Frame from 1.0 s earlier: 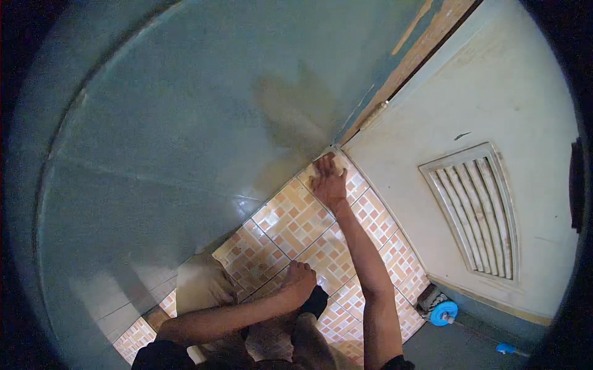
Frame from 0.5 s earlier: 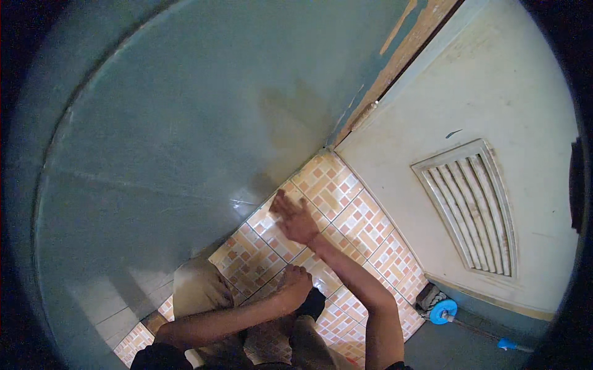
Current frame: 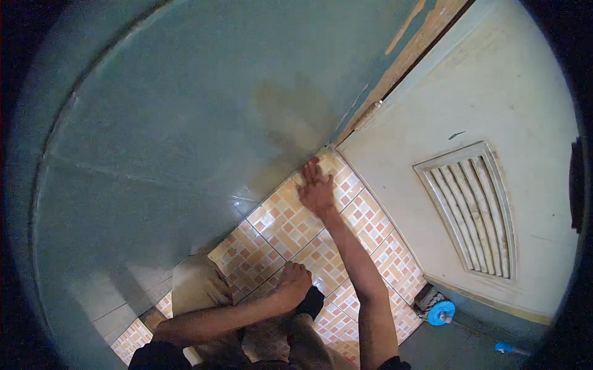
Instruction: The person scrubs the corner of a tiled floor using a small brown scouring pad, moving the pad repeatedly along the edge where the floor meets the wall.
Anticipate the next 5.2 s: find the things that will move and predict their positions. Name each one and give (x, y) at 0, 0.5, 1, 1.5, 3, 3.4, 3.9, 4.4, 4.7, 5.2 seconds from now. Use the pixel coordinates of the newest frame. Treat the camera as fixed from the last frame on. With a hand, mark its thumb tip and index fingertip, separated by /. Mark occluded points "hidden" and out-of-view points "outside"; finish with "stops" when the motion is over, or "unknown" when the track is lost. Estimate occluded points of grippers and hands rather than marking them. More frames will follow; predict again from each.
small brown scouring pad: (310, 167) (294, 182) (286, 190) (298, 180) (285, 195) (294, 189) (292, 194) (301, 187) (305, 185) (301, 182)
right hand: (299, 187)/(304, 167) (290, 201)/(293, 181) (280, 212)/(281, 192) (295, 199)/(296, 180) (279, 216)/(281, 195) (286, 212)/(287, 191) (284, 214)/(288, 194) (292, 208)/(298, 187) (295, 202)/(304, 183) (290, 199)/(299, 181)

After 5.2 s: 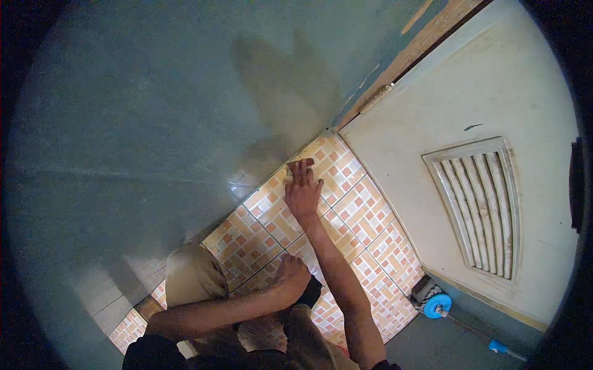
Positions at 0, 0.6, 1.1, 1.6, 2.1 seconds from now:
small brown scouring pad: (300, 166) (299, 169) (300, 172) (301, 172) (299, 179)

